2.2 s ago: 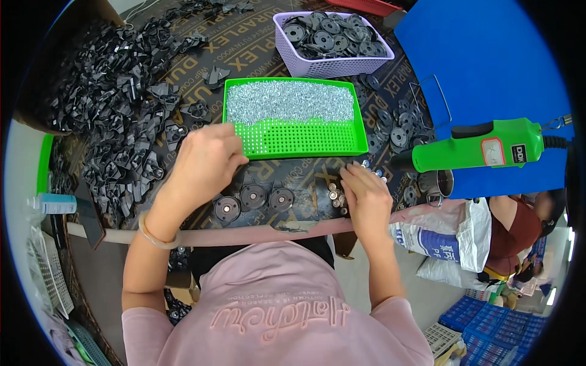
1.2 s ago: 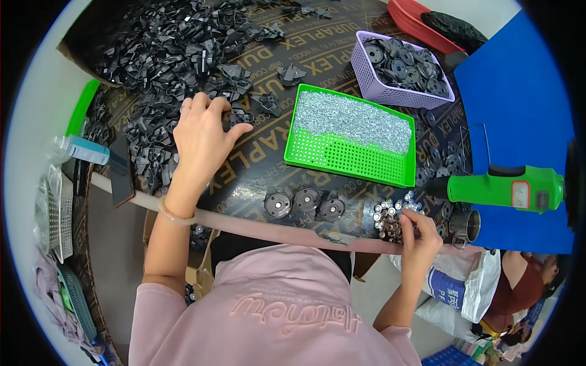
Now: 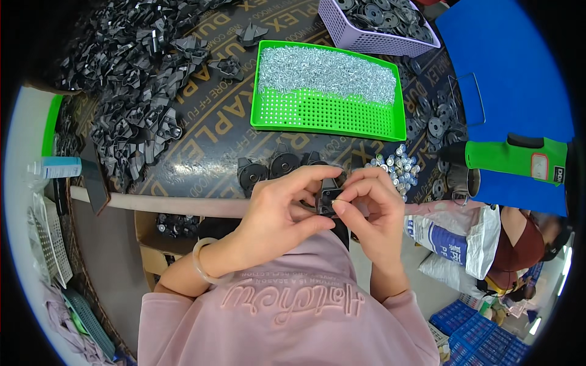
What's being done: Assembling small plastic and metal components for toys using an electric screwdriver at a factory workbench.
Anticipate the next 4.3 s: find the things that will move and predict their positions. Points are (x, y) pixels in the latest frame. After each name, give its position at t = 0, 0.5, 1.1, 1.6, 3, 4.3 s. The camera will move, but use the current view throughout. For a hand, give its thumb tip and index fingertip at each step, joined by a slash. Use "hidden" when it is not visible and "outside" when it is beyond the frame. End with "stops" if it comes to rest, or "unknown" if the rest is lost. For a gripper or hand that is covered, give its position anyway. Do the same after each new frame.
black plastic bracket: (328, 197) (337, 195) (327, 196) (327, 203) (335, 198) (340, 196)
black round disc: hidden hidden hidden hidden (343, 203) (355, 200)
small silver metal bearing: (334, 203) (339, 202) (320, 201) (321, 208) (344, 204) hidden
left hand: (328, 225)/(336, 172) (336, 229)/(342, 170) (317, 228)/(321, 162) (315, 236)/(322, 173) (331, 233)/(341, 171) (336, 228)/(340, 171)
right hand: (336, 204)/(341, 198) (341, 203)/(349, 197) (439, 138)/(444, 131) (442, 162)/(441, 154) (351, 197)/(354, 186) (361, 191)/(368, 192)

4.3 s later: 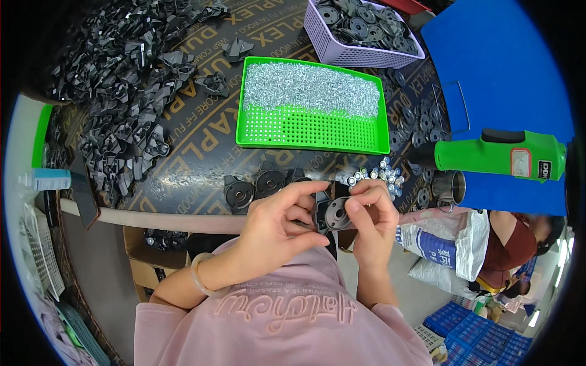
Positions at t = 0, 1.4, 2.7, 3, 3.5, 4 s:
black plastic bracket: (324, 210) (318, 177) (316, 171) stops
black plastic bracket: hidden (154, 147) (304, 205) (308, 213) (306, 215) (313, 217)
black round disc: (339, 213) (323, 177) (318, 174) stops
small silver metal bearing: hidden hidden (373, 195) (322, 211) (317, 216) (313, 220)
left hand: (322, 240)/(324, 184) (161, 155)/(151, 133) (303, 230)/(306, 183) (309, 242)/(312, 190) (309, 245)/(310, 198) (317, 251)/(308, 197)
right hand: (346, 204)/(352, 204) (324, 175)/(332, 169) (377, 196)/(378, 192) (328, 223)/(329, 212) (326, 236)/(318, 218) (334, 229)/(338, 210)

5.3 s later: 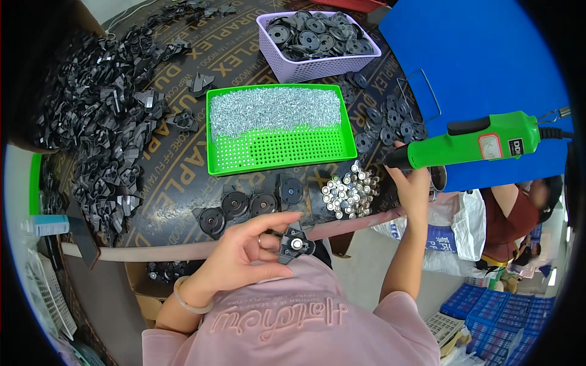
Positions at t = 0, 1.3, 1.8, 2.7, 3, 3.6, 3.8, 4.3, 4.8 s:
black plastic bracket: (295, 243) (293, 250) (288, 251) (298, 205) stops
black plastic bracket: (181, 120) (181, 120) (181, 120) (181, 120) (181, 120) (181, 120) (187, 120) (168, 119) (231, 217)
black round disc: hidden (294, 248) (291, 253) (303, 204) stops
small silver metal bearing: (297, 243) hidden (291, 253) (303, 204) stops
left hand: (291, 277)/(298, 214) (298, 268)/(301, 209) (295, 258)/(298, 225) unknown
right hand: (386, 164)/(399, 150) (325, 254)/(298, 237) (315, 264)/(307, 237) (317, 198)/(320, 191) (314, 199)/(317, 193) (350, 194)/(350, 187) (330, 198)/(334, 187) (344, 199)/(349, 195) (338, 203)/(341, 198)

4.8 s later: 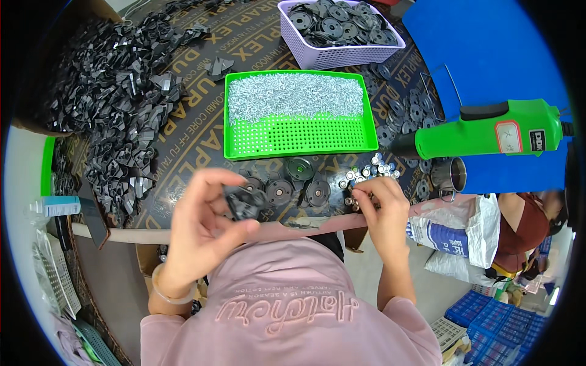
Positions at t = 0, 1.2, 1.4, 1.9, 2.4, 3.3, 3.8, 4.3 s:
black plastic bracket: (245, 202) (294, 215) (286, 216) (287, 211) (311, 221) (321, 218) (323, 217) (275, 216)
black round disc: hidden hidden hidden hidden (324, 221) (330, 219) (329, 218) (278, 219)
small silver metal bearing: (353, 190) (295, 216) (287, 215) (290, 211) hidden hidden (330, 218) hidden
left hand: (254, 223)/(240, 178) (294, 243)/(295, 187) (285, 243)/(282, 180) (289, 243)/(281, 177) (312, 246)/(313, 188) (324, 247)/(320, 187) (325, 245)/(323, 183) (269, 223)/(259, 185)
right hand: (356, 196)/(359, 191) (408, 172)/(414, 163) (415, 162)/(425, 151) (424, 154)/(427, 155) (331, 212)/(339, 206) (336, 201)/(345, 205) (333, 203)/(343, 204) (341, 209)/(346, 200)

